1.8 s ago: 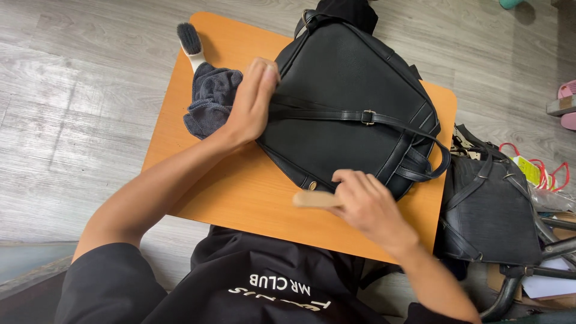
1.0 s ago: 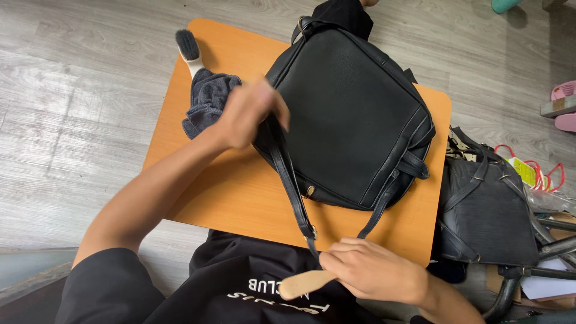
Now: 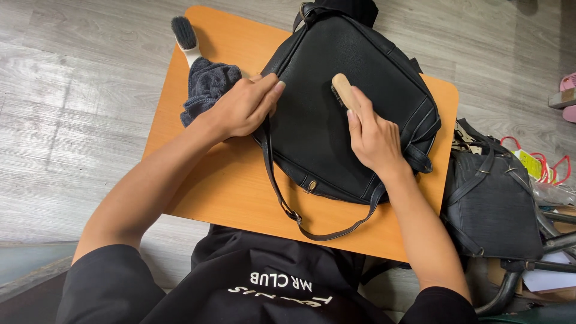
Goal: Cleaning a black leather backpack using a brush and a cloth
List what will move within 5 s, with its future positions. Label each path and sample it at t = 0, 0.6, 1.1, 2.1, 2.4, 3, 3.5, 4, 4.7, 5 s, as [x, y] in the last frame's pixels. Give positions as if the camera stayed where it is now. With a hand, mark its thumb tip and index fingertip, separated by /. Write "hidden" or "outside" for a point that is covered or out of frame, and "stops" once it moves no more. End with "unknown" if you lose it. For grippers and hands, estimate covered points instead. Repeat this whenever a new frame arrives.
wooden-handled brush: [350, 99] [343, 105] [371, 94] [337, 117] [363, 102] [320, 133] [326, 128] [333, 121] [340, 118] [359, 105]
right hand: [350, 115]/[351, 88] [346, 121]/[345, 96] [362, 111]/[372, 81] [341, 133]/[349, 127] [354, 119]/[369, 123] [335, 138]/[338, 136] [339, 136]/[337, 128] [343, 137]/[344, 135] [350, 130]/[353, 134] [361, 120]/[360, 121]

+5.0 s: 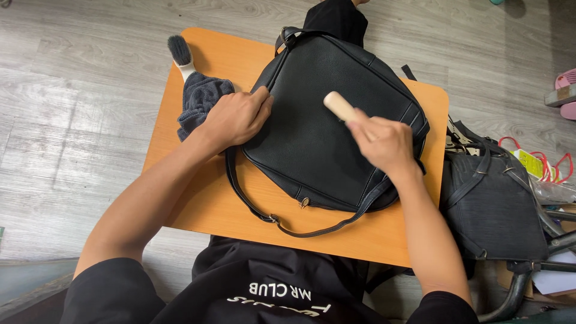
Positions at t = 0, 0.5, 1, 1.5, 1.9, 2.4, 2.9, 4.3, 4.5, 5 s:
wooden-handled brush: [347, 112] [357, 105] [354, 106] [328, 128] [355, 107] [346, 113] [298, 152] [324, 56] [326, 51] [318, 70]
right hand: [351, 127]/[350, 127] [359, 120]/[357, 117] [354, 123]/[357, 122] [337, 140]/[344, 144] [352, 125]/[356, 123] [345, 133]/[354, 135] [309, 155]/[317, 153] [324, 69]/[338, 71] [324, 63]/[337, 70] [321, 83]/[329, 84]

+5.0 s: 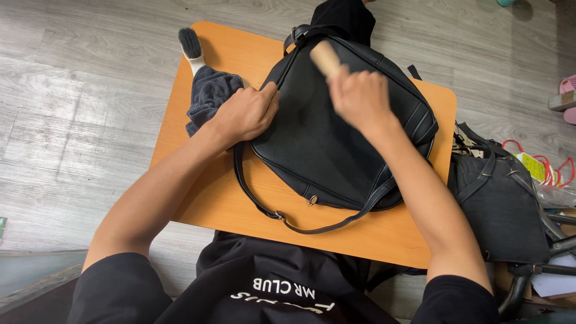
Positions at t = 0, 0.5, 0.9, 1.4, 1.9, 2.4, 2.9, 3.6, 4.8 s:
wooden-handled brush: [330, 67] [307, 108] [291, 129] [301, 156] [321, 150] [349, 127] [318, 152] [327, 144] [313, 161]
left hand: [279, 96]/[269, 101] [269, 84]/[264, 93] [270, 84]/[263, 94] [271, 85]/[264, 97] stops
right hand: [332, 80]/[340, 82] [309, 128]/[313, 115] [299, 142]/[300, 132] [315, 162]/[315, 152] [333, 160]/[334, 149] [348, 145]/[353, 139] [331, 158]/[336, 156] [337, 153]/[341, 151] [327, 166]/[328, 162]

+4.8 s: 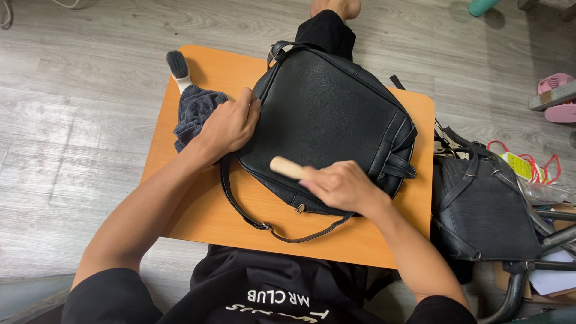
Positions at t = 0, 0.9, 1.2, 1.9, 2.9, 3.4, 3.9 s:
wooden-handled brush: [297, 171] [312, 152] [297, 174] [309, 156] [307, 149] [333, 130] [321, 140]
right hand: [310, 175]/[312, 171] [321, 162]/[325, 160] [308, 176]/[314, 176] [320, 165]/[322, 161] [314, 164]/[320, 162] [333, 146]/[339, 141] [327, 152]/[336, 155]

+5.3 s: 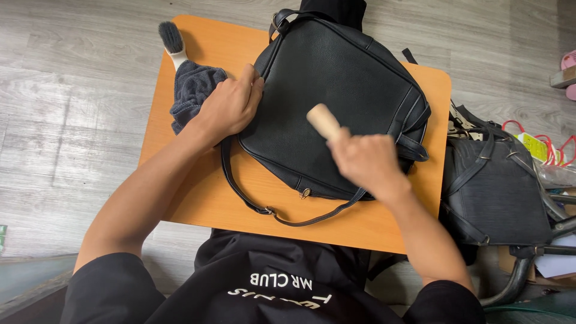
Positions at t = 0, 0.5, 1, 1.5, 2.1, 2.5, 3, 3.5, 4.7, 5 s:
black leather backpack: [333, 106] [334, 108] [333, 109] [333, 106] [334, 100] [337, 94] [336, 96] [335, 96] [329, 103] [331, 101]
wooden-handled brush: [329, 128] [326, 141] [354, 110] [346, 107] [351, 106] [351, 115] [340, 140] [336, 167] [361, 184] [350, 179]
left hand: [260, 82]/[254, 86] [260, 82]/[255, 87] [278, 106]/[270, 105] [304, 206]/[305, 202] [284, 179]/[272, 179] [299, 151]/[286, 149] [290, 121]/[281, 120] [290, 122]/[281, 123] [322, 184]/[312, 177] [316, 171]/[309, 165]
right hand: [340, 143]/[347, 136] [337, 154]/[342, 147] [353, 129]/[361, 125] [352, 118]/[353, 119] [358, 118]/[351, 109] [351, 132]/[357, 128] [351, 149]/[361, 152] [349, 180]/[353, 165] [372, 197]/[373, 191] [364, 190]/[366, 177]

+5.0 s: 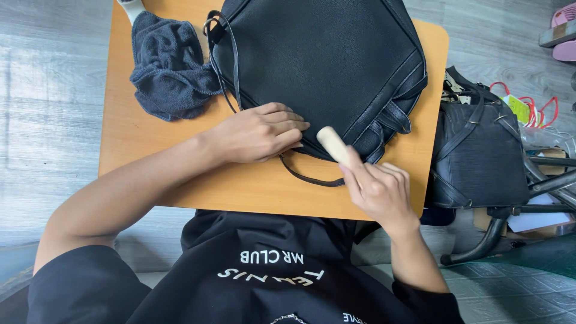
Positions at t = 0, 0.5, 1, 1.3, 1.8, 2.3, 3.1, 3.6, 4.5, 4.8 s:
wooden-handled brush: [339, 151] [401, 90] [416, 71] [414, 65] [347, 79] [356, 46] [380, 71] [347, 19] outside outside
left hand: [304, 145]/[295, 138] [299, 142]/[294, 134] [298, 143]/[293, 134] [298, 143]/[293, 135] [297, 144]/[294, 134] [292, 145]/[296, 132] [294, 143]/[293, 132] [291, 148]/[299, 130] stops
right hand: [354, 162]/[356, 149] [397, 108]/[404, 109] [413, 87]/[417, 101] [411, 84]/[420, 92] [361, 85]/[368, 84] [367, 58]/[379, 45] [392, 76]/[402, 84] [356, 32]/[367, 27] outside [302, 1]/outside

